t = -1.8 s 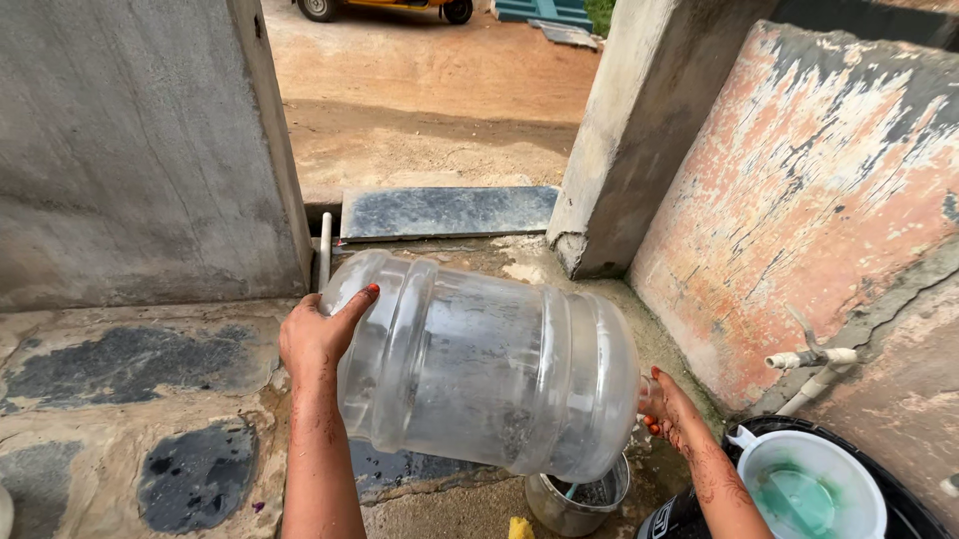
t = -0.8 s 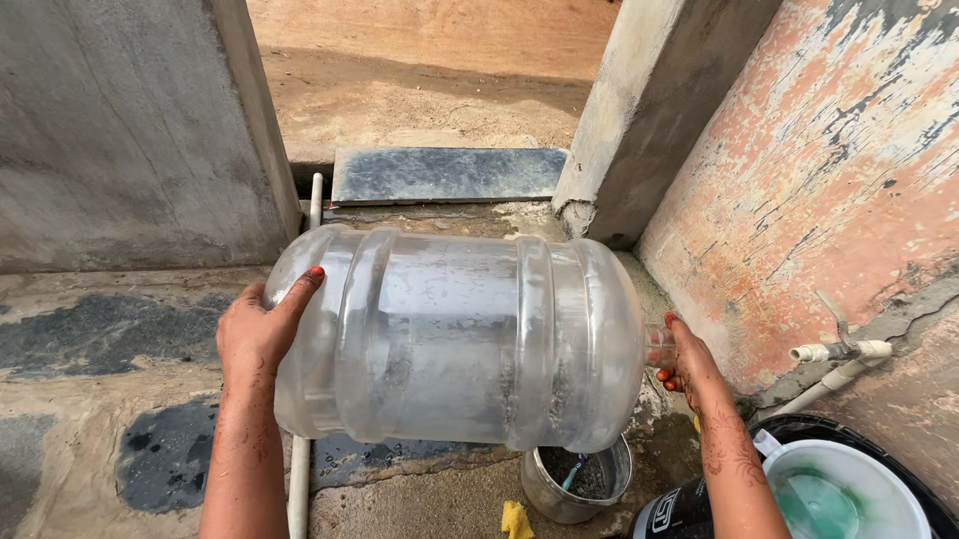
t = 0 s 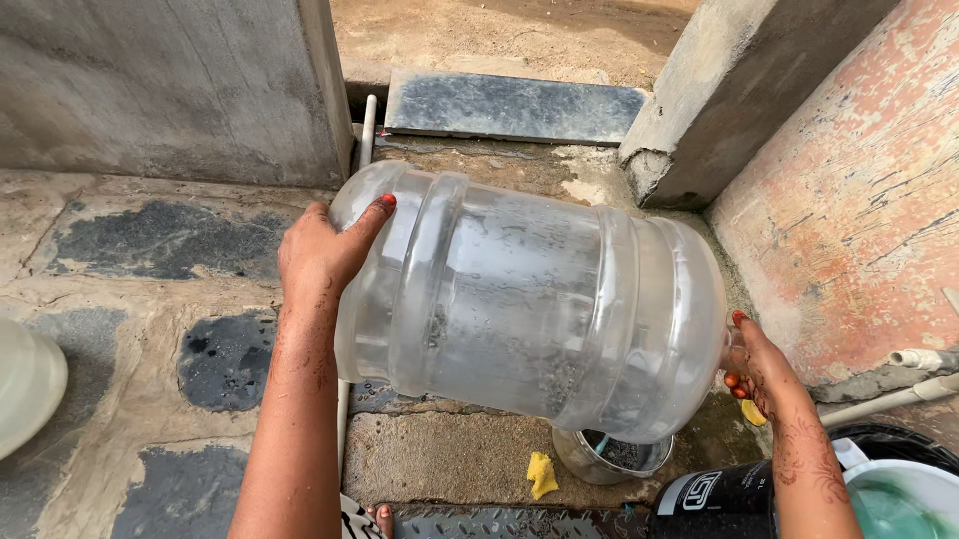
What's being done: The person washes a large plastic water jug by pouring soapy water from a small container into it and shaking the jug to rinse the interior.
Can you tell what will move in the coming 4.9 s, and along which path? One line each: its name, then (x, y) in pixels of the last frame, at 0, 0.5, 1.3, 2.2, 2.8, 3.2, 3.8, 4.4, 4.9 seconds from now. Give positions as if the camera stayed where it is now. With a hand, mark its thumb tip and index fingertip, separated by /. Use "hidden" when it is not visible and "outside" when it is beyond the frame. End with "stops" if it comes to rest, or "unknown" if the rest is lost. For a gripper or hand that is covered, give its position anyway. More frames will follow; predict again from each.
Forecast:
large clear plastic water jug: (527, 304) (514, 283) (522, 241) (545, 205) (547, 232) (531, 274) (553, 210) (560, 210) (524, 314)
left hand: (392, 206)/(329, 216) (359, 215)/(310, 194) (313, 179)/(302, 168) (293, 168)/(307, 144) (382, 181)/(361, 176) (419, 214)/(367, 222) (372, 170)/(338, 160) (224, 176)/(303, 186) (408, 228)/(357, 242)
right hand: (743, 318)/(721, 333) (758, 314)/(727, 325) (768, 281)/(748, 278) (794, 287)/(760, 280) (799, 288)/(774, 289) (755, 309)/(734, 321) (803, 283)/(773, 275) (876, 295)/(814, 270) (737, 317)/(710, 343)

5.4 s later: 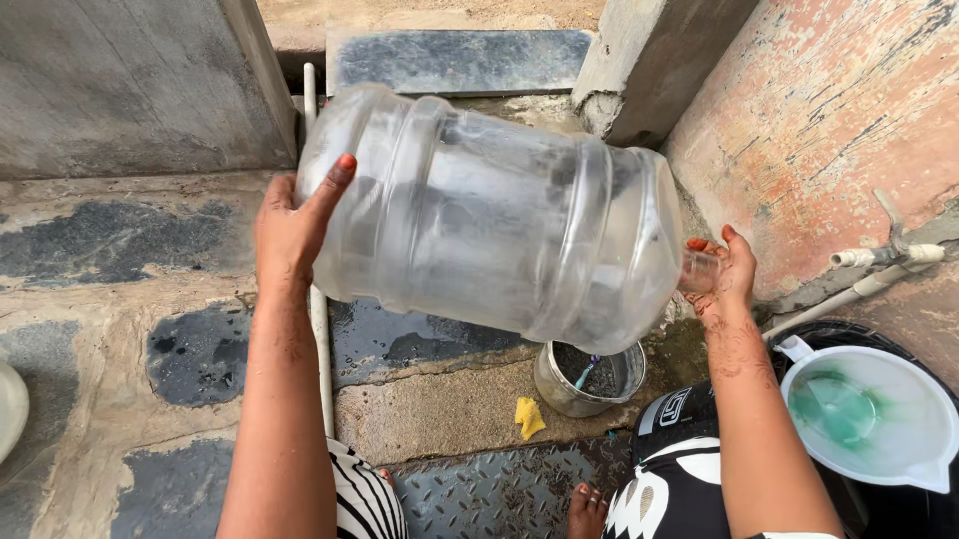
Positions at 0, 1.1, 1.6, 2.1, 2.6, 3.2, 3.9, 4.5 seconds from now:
large clear plastic water jug: (491, 222) (540, 254) (510, 239) (512, 192) (512, 198) (488, 272) (491, 286) (486, 190)
left hand: (350, 171)/(299, 178) (345, 163)/(334, 190) (315, 173)/(308, 191) (221, 156)/(298, 176) (333, 174)/(299, 158) (360, 185)/(305, 206) (333, 176)/(318, 218) (190, 151)/(294, 179)
right hand: (730, 225)/(698, 240) (752, 250)/(729, 265) (717, 239)/(691, 253) (754, 229)/(714, 233) (743, 224)/(725, 227) (691, 254)/(678, 267) (691, 258)/(670, 286) (735, 213)/(707, 221)

